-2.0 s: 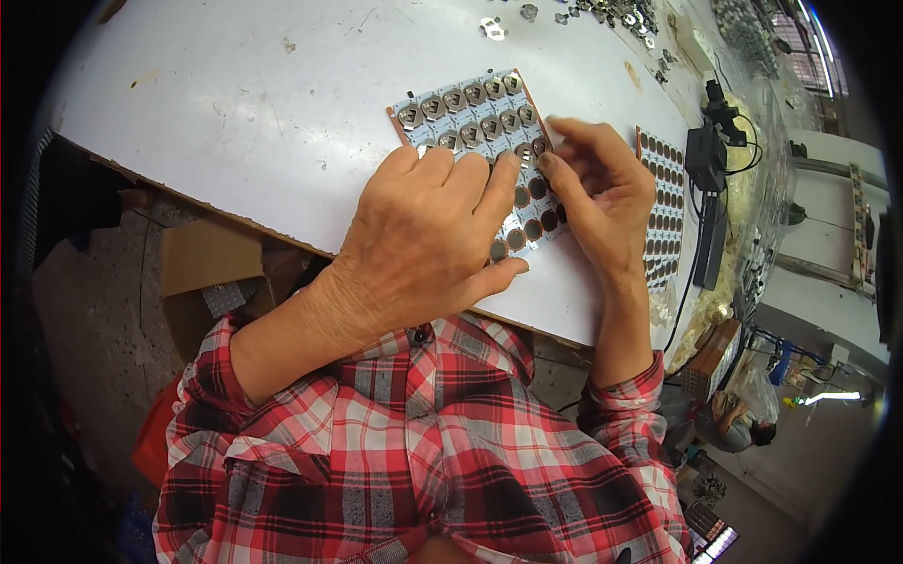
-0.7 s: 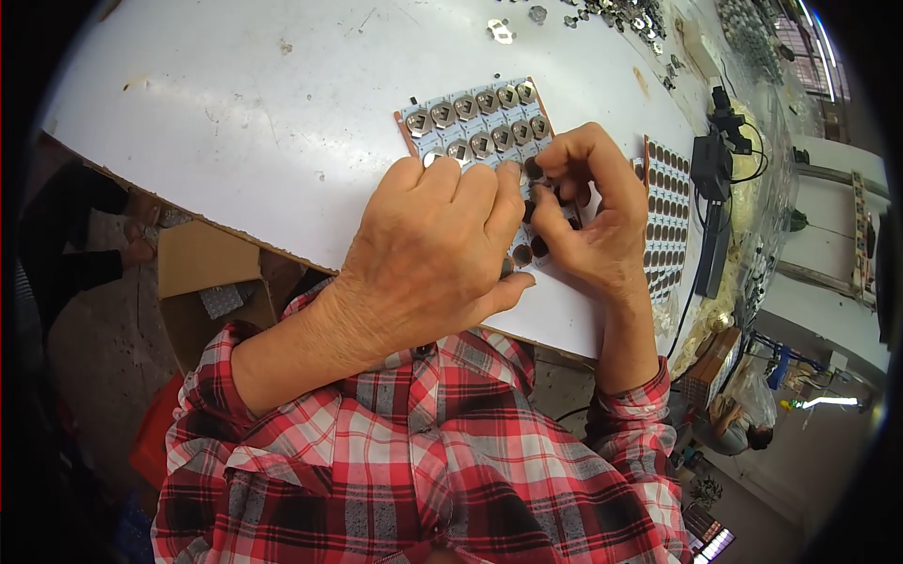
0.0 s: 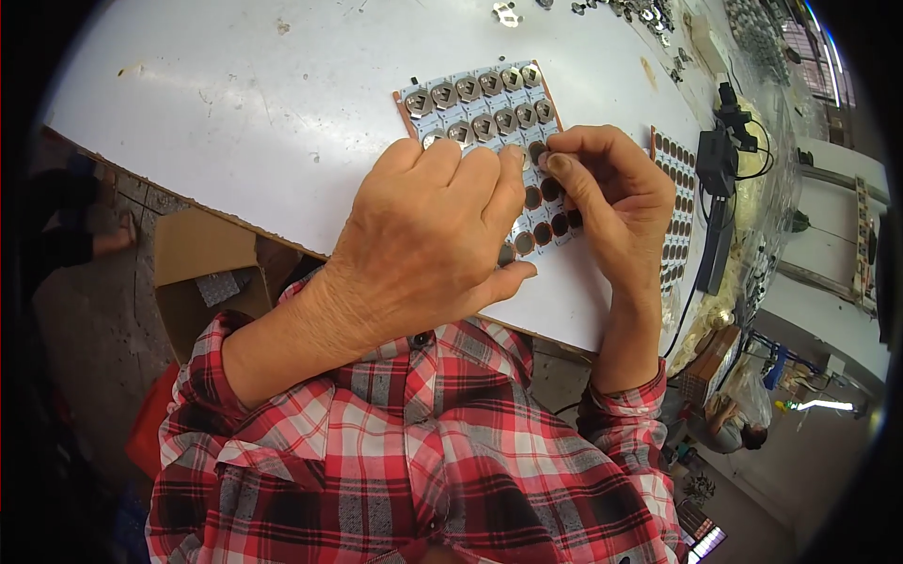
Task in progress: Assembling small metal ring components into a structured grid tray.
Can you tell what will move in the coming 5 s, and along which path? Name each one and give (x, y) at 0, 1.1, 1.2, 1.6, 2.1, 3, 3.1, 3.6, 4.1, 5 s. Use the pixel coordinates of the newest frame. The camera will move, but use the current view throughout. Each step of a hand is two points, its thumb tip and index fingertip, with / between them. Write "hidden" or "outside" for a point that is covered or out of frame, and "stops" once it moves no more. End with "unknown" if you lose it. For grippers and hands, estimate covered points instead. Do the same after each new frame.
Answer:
small silver metal ring: (546, 161) (539, 150) (540, 150) (556, 140) stops
small silver metal ring: hidden hidden hidden hidden (513, 11) (588, 177) (588, 176) (625, 187) (514, 230) (478, 212)
left hand: (505, 269)/(507, 167) (502, 276)/(520, 191) (503, 277)/(521, 196) (518, 275)/(530, 187) (482, 189)/(485, 154) (469, 242)/(471, 220) (468, 252)/(469, 226) (479, 263)/(474, 216) (461, 251)/(482, 220) (449, 176)/(475, 126)
right hand: (556, 159)/(557, 140) (555, 157)/(552, 140) (554, 158)/(551, 141) (594, 144)/(601, 117) (525, 19)/(523, 5) (599, 167)/(591, 131) (598, 164)/(591, 127) (634, 174)/(619, 134) (527, 234)/(514, 220) (498, 216)/(496, 192)

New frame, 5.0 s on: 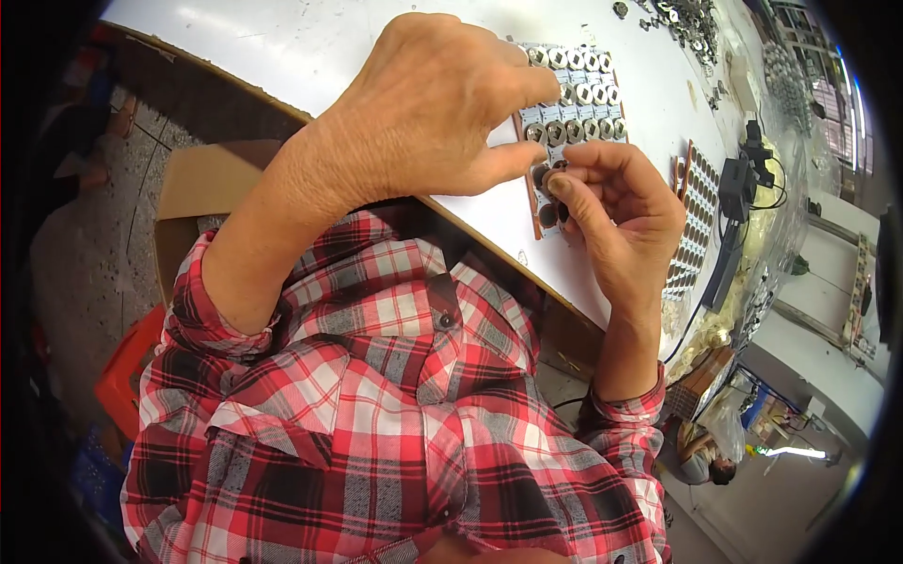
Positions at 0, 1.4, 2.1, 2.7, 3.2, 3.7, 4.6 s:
small silver metal ring: (587, 35) (620, 20) (567, 171) (564, 174) (558, 158) stops
small silver metal ring: hidden hidden hidden hidden hidden (653, 67) (606, 163)
left hand: (523, 134)/(559, 94) (500, 128)/(549, 95) (538, 146)/(544, 82) (505, 149)/(545, 93) (521, 141)/(541, 91) (506, 140)/(539, 86) (505, 135)/(537, 83)
right hand: (558, 183)/(560, 160) (625, 23)/(612, 18) (575, 177)/(575, 156) (577, 181)/(570, 154) (622, 10)/(623, 7) (678, 115)/(690, 72) (607, 175)/(604, 156)

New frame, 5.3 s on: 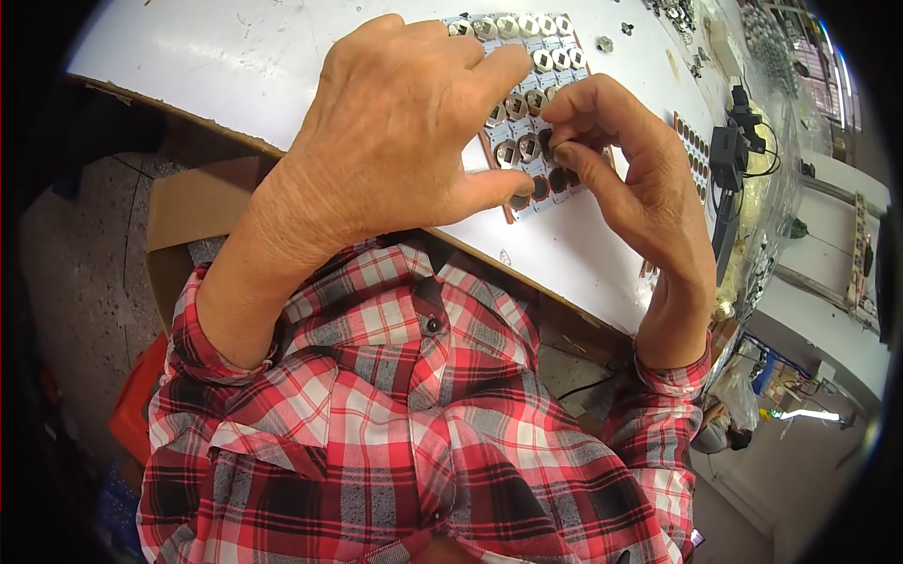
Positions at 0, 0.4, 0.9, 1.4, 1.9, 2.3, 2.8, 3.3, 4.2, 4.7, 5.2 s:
small silver metal ring: (604, 45) (604, 45) (604, 45) (604, 45) (604, 45) (603, 42) (582, 135) (574, 138) (558, 137) (562, 155) (565, 135)
left hand: (490, 166)/(524, 70) (486, 172)/(514, 73) (490, 169)/(512, 75) (494, 171)/(511, 75) (498, 179)/(515, 79) (508, 172)/(492, 95) (492, 168)/(506, 68) (493, 165)/(510, 67) (503, 169)/(504, 63) stops
right hand: (570, 151)/(555, 116) (555, 151)/(565, 110) (563, 148)/(561, 99) (569, 149)/(562, 99) (560, 155)/(552, 120) (610, 40)/(609, 31) (589, 142)/(583, 133) (581, 130)/(571, 128) (564, 144)/(560, 128) (569, 155)/(573, 137) (571, 137)/(574, 121)

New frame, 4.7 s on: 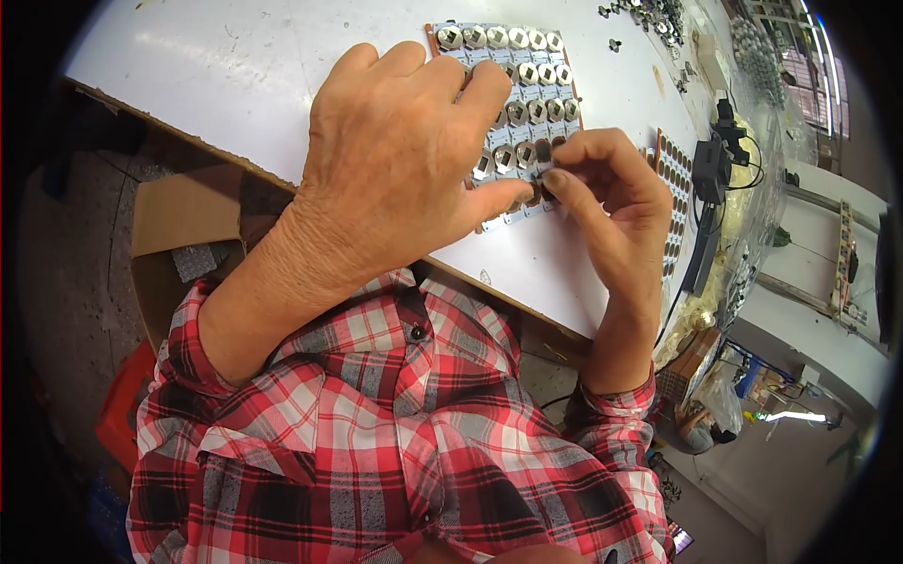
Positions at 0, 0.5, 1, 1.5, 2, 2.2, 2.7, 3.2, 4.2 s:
small silver metal ring: (546, 173) (549, 154) (549, 148) (541, 146) stops
small silver metal ring: (614, 45) (614, 45) (614, 45) (617, 43) (583, 153) (571, 148) (560, 142) (553, 156) (548, 134)
right hand: (552, 172)/(557, 155) (555, 155)/(559, 139) (557, 157)/(553, 138) (621, 49)/(619, 42) (586, 152)/(579, 135) (575, 153)/(573, 133) (567, 150)/(564, 131) (555, 167)/(554, 154) (625, 110)/(624, 95)

